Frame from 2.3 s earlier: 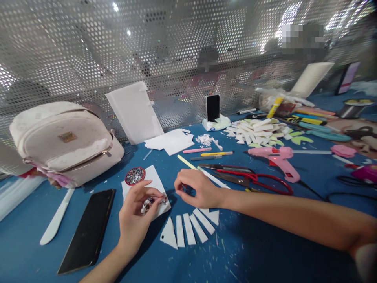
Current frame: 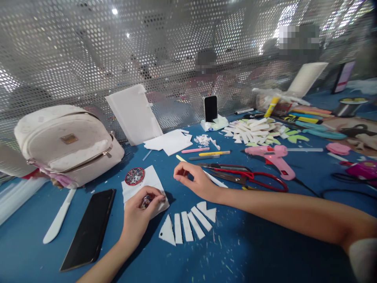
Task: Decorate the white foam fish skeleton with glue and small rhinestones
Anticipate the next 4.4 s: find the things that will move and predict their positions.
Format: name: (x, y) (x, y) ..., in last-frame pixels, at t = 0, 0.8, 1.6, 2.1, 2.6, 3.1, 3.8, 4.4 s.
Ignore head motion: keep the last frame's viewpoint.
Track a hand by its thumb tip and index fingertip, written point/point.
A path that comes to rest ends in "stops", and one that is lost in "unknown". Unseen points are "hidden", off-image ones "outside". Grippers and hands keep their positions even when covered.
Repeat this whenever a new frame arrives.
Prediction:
left hand: (160, 194)/(160, 199) (162, 196)/(157, 190) (160, 196)/(156, 190) (159, 196)/(155, 189) (161, 196)/(156, 189) (162, 197)/(157, 190) (162, 197)/(157, 189) (157, 195)/(155, 192)

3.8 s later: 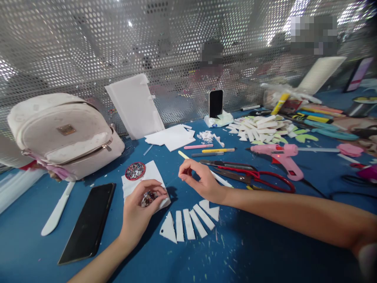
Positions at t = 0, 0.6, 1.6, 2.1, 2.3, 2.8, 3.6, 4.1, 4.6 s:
left hand: (163, 194)/(159, 186) (158, 191)/(156, 188) (154, 191)/(154, 192) (161, 194)/(161, 194) (167, 196)/(166, 194) (168, 197)/(165, 192) (170, 200)/(166, 189) (171, 200)/(167, 189) (170, 201)/(166, 185)
right hand: (181, 175)/(181, 178) (180, 175)/(181, 178) (178, 180)/(179, 182) (172, 194)/(171, 188) (173, 197)/(171, 194) (171, 196)/(172, 196) stops

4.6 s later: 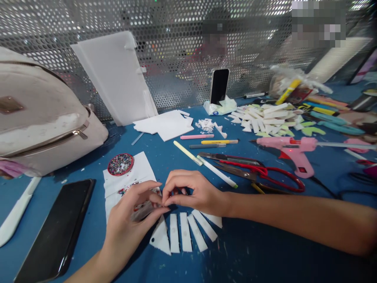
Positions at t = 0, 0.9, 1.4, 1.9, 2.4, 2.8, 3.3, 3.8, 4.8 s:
left hand: (164, 204)/(158, 185) (163, 203)/(159, 184) (162, 202)/(158, 181) (162, 202)/(158, 182) (160, 200)/(157, 181) (158, 199)/(158, 181) (159, 200)/(157, 180) (164, 216)/(178, 214) (141, 192)/(144, 196)
right hand: (164, 203)/(164, 204) (164, 203)/(163, 203) (164, 203)/(164, 204) (164, 204)/(163, 204) (162, 206)/(163, 205) (163, 205)/(164, 204) (163, 211)/(164, 207) (170, 176)/(174, 173) (167, 187)/(167, 187)

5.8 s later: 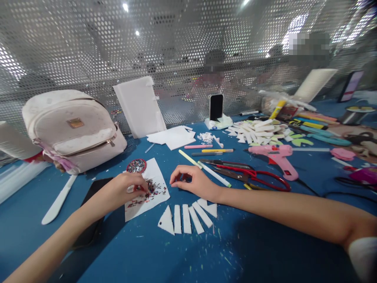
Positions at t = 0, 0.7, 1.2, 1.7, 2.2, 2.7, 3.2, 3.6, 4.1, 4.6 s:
left hand: (146, 190)/(149, 194) (151, 192)/(152, 197) (147, 195)/(149, 198) (147, 197)/(151, 200) (149, 196)/(152, 201) (151, 197)/(152, 201) (148, 193)/(148, 196) (144, 196)/(147, 200) (145, 197)/(149, 202) (146, 193)/(145, 197)

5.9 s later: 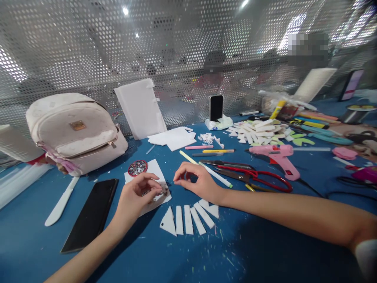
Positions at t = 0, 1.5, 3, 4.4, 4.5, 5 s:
left hand: (160, 188)/(157, 182) (156, 187)/(151, 180) (164, 197)/(161, 186) (163, 207)/(160, 189) stops
right hand: (176, 181)/(176, 183) (175, 185)/(172, 186) (173, 192)/(173, 192) (175, 191)/(175, 191) stops

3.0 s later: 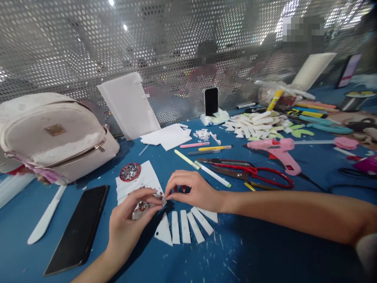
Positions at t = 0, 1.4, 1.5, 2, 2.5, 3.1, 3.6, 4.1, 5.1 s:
left hand: (158, 204)/(154, 192) (156, 215)/(152, 196) (156, 214)/(152, 196) stops

